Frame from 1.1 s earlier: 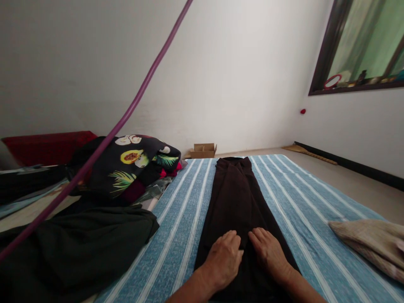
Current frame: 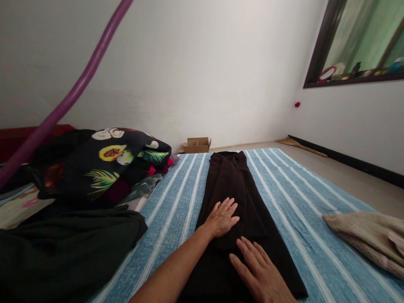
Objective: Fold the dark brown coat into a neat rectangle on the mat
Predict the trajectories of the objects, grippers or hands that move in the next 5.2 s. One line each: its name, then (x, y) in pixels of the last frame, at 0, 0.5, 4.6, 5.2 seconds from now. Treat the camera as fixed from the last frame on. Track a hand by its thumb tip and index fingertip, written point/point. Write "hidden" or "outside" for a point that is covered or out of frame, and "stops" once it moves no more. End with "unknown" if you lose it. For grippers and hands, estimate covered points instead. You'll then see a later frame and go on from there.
dark brown coat: (237, 215) (237, 215) (229, 178) (230, 183)
right hand: (237, 290)/(230, 258) (232, 287)/(223, 270) (243, 157)/(243, 154) (242, 161)/(243, 157)

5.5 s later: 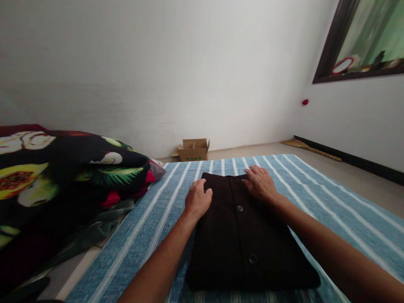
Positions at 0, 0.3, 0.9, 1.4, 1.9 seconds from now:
dark brown coat: (243, 231) (243, 228) (243, 228) (243, 228) (244, 217)
left hand: (214, 192)/(211, 182) (248, 222)/(237, 205) (256, 270)/(248, 229) (242, 271)/(250, 246) (231, 252)/(242, 229)
right hand: (243, 181)/(241, 173) (228, 194)/(227, 186) (229, 192)/(229, 187) (265, 283)/(248, 239) (267, 243)/(246, 226)

